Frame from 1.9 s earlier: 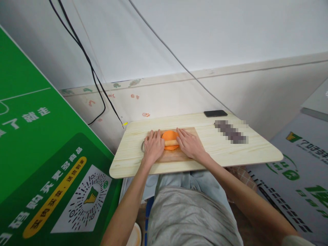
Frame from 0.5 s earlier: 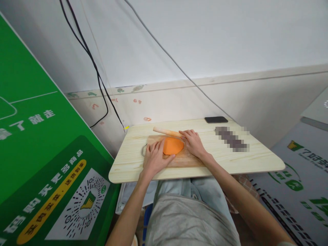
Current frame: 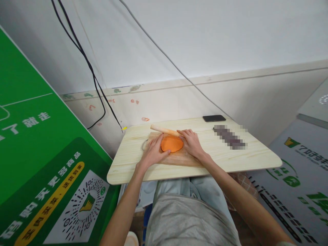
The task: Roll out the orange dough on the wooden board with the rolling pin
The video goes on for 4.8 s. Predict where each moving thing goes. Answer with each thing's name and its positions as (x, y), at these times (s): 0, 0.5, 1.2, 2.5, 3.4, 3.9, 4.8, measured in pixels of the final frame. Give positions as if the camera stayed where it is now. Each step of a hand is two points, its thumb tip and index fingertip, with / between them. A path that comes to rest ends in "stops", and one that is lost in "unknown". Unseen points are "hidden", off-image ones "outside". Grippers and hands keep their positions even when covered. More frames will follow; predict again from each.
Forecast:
wooden rolling pin: (169, 132) (169, 130) (167, 133) (171, 142) (171, 150) (171, 151) (171, 137)
left hand: (169, 150)/(165, 134) (167, 142)/(165, 132) (153, 129)/(154, 125) (160, 137)/(159, 132) (159, 147)/(160, 141) (159, 150)/(160, 141) (160, 129)/(159, 124)
right hand: (181, 136)/(176, 131) (181, 135)/(176, 130) (180, 137)/(175, 132) (181, 136)/(181, 133) (181, 149)/(180, 140) (182, 152)/(179, 144) (178, 130)/(178, 126)

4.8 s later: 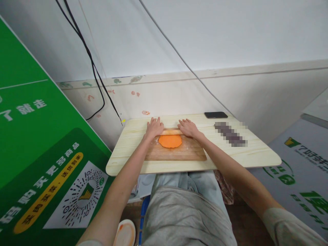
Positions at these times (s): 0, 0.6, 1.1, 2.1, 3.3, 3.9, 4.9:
wooden rolling pin: (171, 132) (173, 136) (174, 141) (173, 131) (172, 130) (172, 131) (171, 140)
left hand: (161, 123)/(160, 118) (162, 128)/(161, 124) (163, 136)/(161, 129) (162, 124)/(161, 120) (164, 118)/(162, 115) (165, 121)/(163, 119) (158, 128)/(161, 129)
right hand: (179, 125)/(179, 121) (182, 130)/(182, 123) (184, 137)/(184, 132) (178, 123)/(178, 120) (176, 120)/(176, 118) (177, 121)/(177, 117) (181, 140)/(178, 135)

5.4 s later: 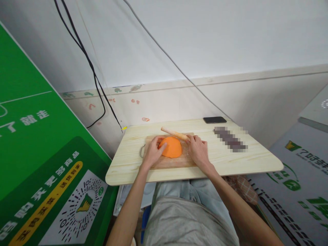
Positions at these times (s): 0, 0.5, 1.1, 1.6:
wooden rolling pin: (177, 135) (178, 132) (181, 131) (170, 144)
left hand: (166, 144)/(165, 139) (162, 141)/(157, 134) (170, 138)/(168, 130) (158, 130)/(161, 130)
right hand: (188, 140)/(187, 136) (190, 139)/(187, 136) (191, 138)/(190, 135) (182, 145)/(178, 141)

